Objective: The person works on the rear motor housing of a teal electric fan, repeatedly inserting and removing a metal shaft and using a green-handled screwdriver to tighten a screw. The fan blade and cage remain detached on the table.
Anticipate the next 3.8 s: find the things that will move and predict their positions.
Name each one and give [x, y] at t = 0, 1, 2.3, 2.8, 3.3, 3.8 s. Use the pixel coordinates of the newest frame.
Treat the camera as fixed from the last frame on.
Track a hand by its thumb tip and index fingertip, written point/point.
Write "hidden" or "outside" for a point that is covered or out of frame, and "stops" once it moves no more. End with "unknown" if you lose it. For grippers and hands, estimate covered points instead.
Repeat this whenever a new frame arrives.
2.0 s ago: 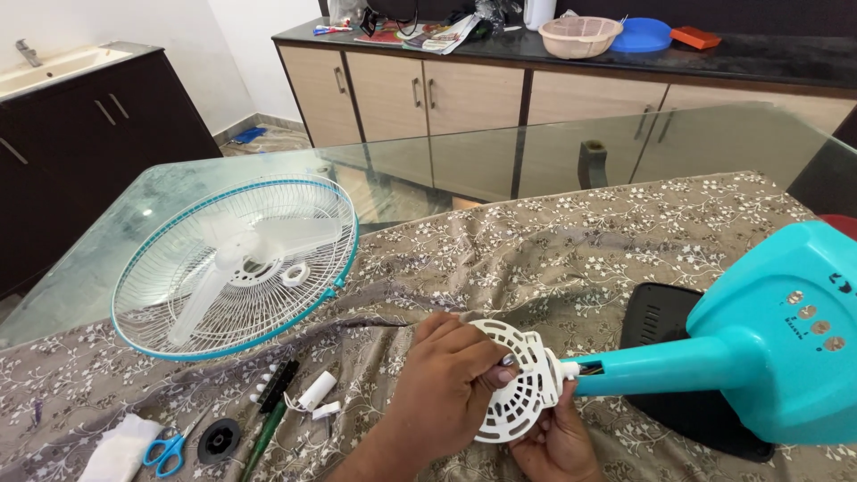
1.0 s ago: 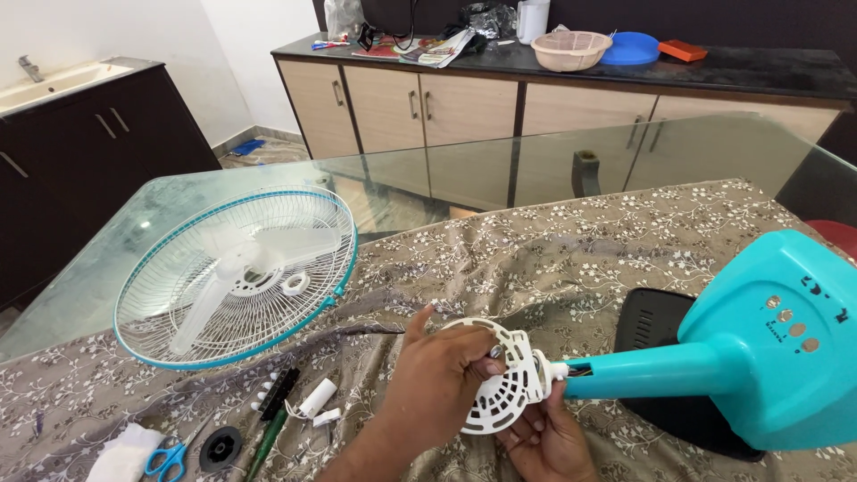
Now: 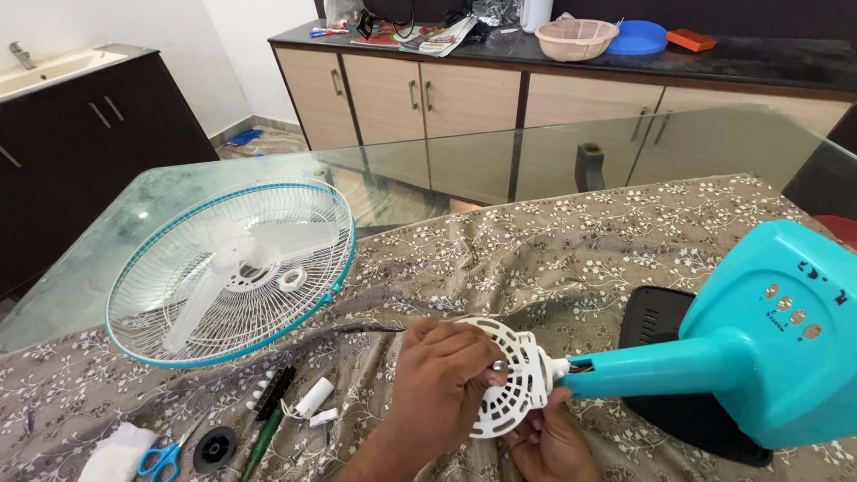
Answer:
teal fan body with white motor housing: [676, 367] [680, 358] [692, 382] stops
left hand: [490, 370]/[494, 360] [505, 371]/[508, 364] [512, 442]/[517, 414] [490, 421]/[519, 441] [495, 414]/[523, 421] [495, 413]/[520, 421]
right hand: [564, 392]/[527, 382] [536, 380]/[472, 401] [514, 403]/[500, 441] [516, 430]/[494, 426] [494, 455]/[486, 430] [499, 443]/[493, 427]

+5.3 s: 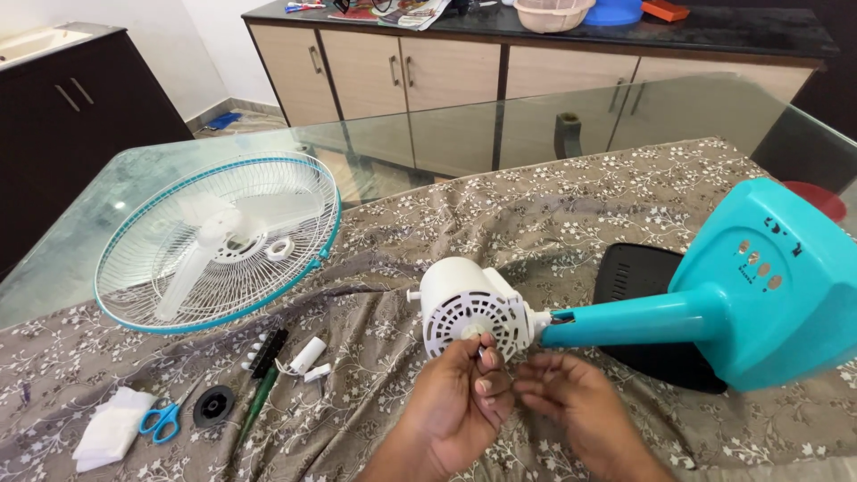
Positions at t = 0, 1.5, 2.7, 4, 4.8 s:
teal fan body with white motor housing: [662, 319] [664, 325] [664, 325] [654, 335] [648, 332]
left hand: [476, 339]/[486, 345] [479, 354]/[486, 356] [480, 352]/[491, 356] [473, 379]/[485, 387] [455, 406]/[469, 409]
right hand: [544, 377]/[532, 363] [504, 361]/[506, 341] [506, 347]/[515, 335] [520, 373]/[490, 386] [511, 384]/[498, 393]

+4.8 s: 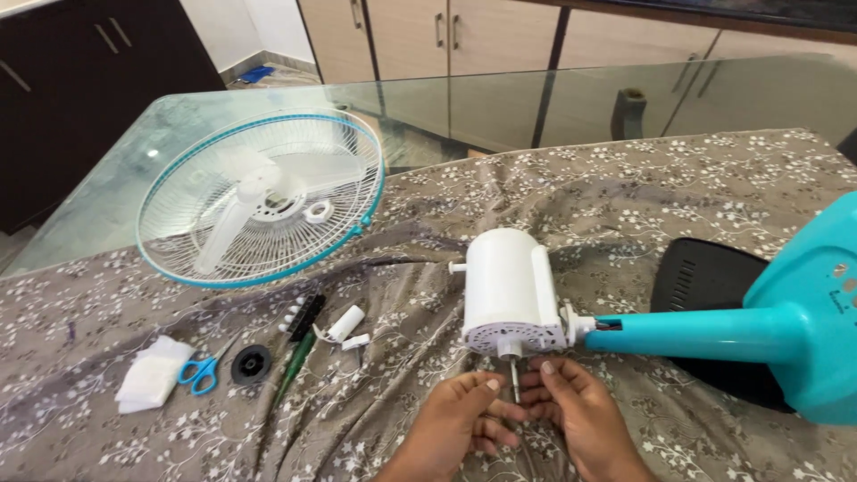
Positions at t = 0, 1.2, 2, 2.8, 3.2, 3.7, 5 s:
green-handled screwdriver: [293, 364] [282, 353] [605, 411] [536, 361] [529, 362] [529, 350] [529, 363]
left hand: [491, 385]/[504, 389] [281, 371]/[274, 362] [520, 402]/[505, 395] [512, 371]/[503, 372] [512, 373]/[502, 377] [526, 390]/[503, 379] [525, 391]/[506, 383]
right hand: [547, 367]/[531, 375] [541, 379]/[532, 375] [589, 395]/[564, 407] [531, 352]/[544, 341] [525, 350]/[541, 350] [537, 355]/[538, 336] [530, 364]/[538, 338]

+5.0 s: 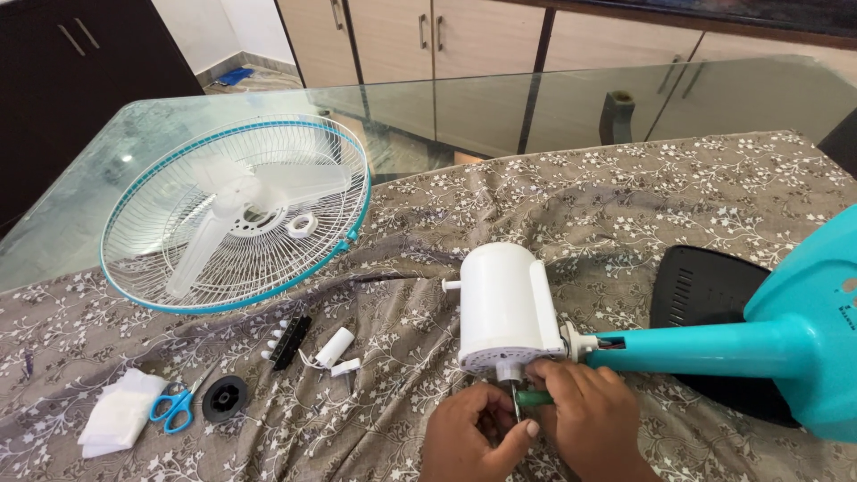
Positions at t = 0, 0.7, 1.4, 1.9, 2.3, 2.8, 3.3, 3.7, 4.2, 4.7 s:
teal fan body with white motor housing: [710, 349] [710, 349] [710, 349] [710, 349] [710, 349] [710, 349] [716, 349] [718, 346] [739, 338] [737, 341]
green-handled screwdriver: [534, 398] [559, 399] [569, 435] [575, 445] [564, 455] [575, 455] [608, 428] [612, 412] [652, 388] [692, 374]
left hand: [531, 429]/[509, 417] [512, 409]/[504, 407] [524, 441]/[521, 440] [528, 443]/[532, 459] [522, 443]/[528, 464] [530, 448]/[535, 461] [496, 404]/[524, 392] [515, 390]/[534, 387] [534, 313]/[549, 315] [556, 294]/[552, 283]
right hand: [533, 395]/[541, 368] [532, 393]/[536, 391] [534, 436]/[533, 437] [543, 443]/[540, 446] [533, 456]/[540, 462] [540, 460]/[536, 448] [591, 415]/[601, 408] [588, 404]/[599, 395] [633, 378]/[636, 371] [670, 365]/[650, 365]

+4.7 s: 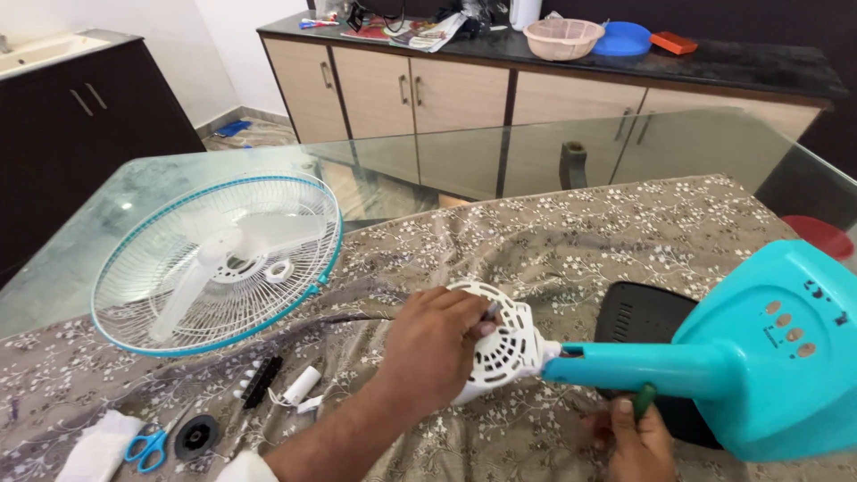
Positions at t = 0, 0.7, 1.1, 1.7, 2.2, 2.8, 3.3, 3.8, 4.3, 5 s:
teal fan body with white motor housing: [667, 368] [661, 338] [661, 336] [656, 337] [650, 332] [658, 335] stops
green-handled screwdriver: [643, 403] [601, 385] [546, 398] [537, 399] [539, 410] [543, 418] [543, 419] [538, 416] [542, 405] [535, 453]
left hand: [488, 326]/[486, 316] [493, 338]/[499, 324] [515, 357]/[513, 339] [509, 359]/[514, 342] [502, 372]/[506, 366] [518, 375]/[520, 372] [520, 373]/[523, 369] [515, 361]/[516, 365] [515, 359]/[513, 367] [520, 367]/[519, 371]
right hand: [622, 394]/[606, 395] [576, 375]/[573, 367] [530, 386]/[529, 390] [521, 391]/[522, 391] [523, 405]/[525, 403] [522, 405]/[531, 408] [522, 413]/[527, 409] [519, 415]/[520, 400] [518, 403]/[520, 390] [515, 420]/[516, 404]

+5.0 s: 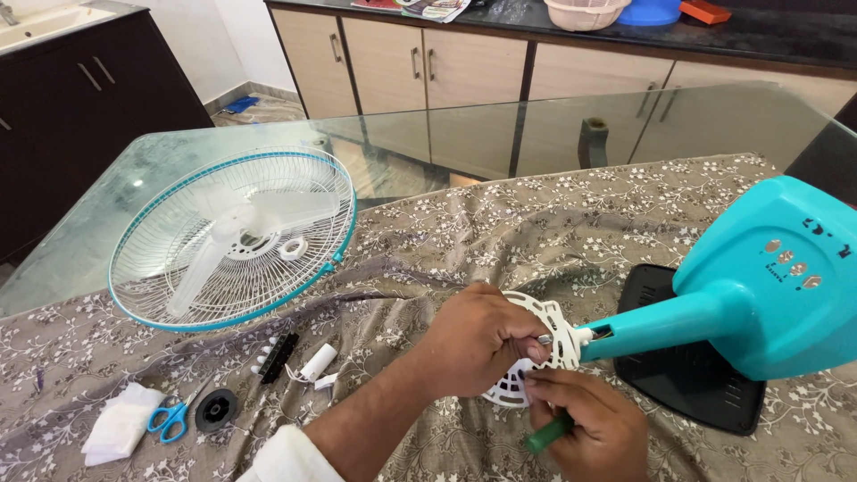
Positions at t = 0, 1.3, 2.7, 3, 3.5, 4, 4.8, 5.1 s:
green-handled screwdriver: [552, 431] [548, 448] [535, 415] [535, 420] [538, 409] [527, 417] [543, 413] [542, 407]
left hand: [539, 346]/[537, 350] [542, 344]/[534, 347] [537, 340]/[535, 345] [538, 343]/[535, 344] [526, 336]/[531, 342] [531, 334]/[527, 342] stops
right hand: [531, 399]/[533, 383] [533, 404]/[529, 387] [523, 390]/[527, 367] [524, 388]/[530, 372] [526, 388]/[528, 368] [522, 386]/[528, 370] [517, 394]/[529, 371] [524, 376]/[528, 362]

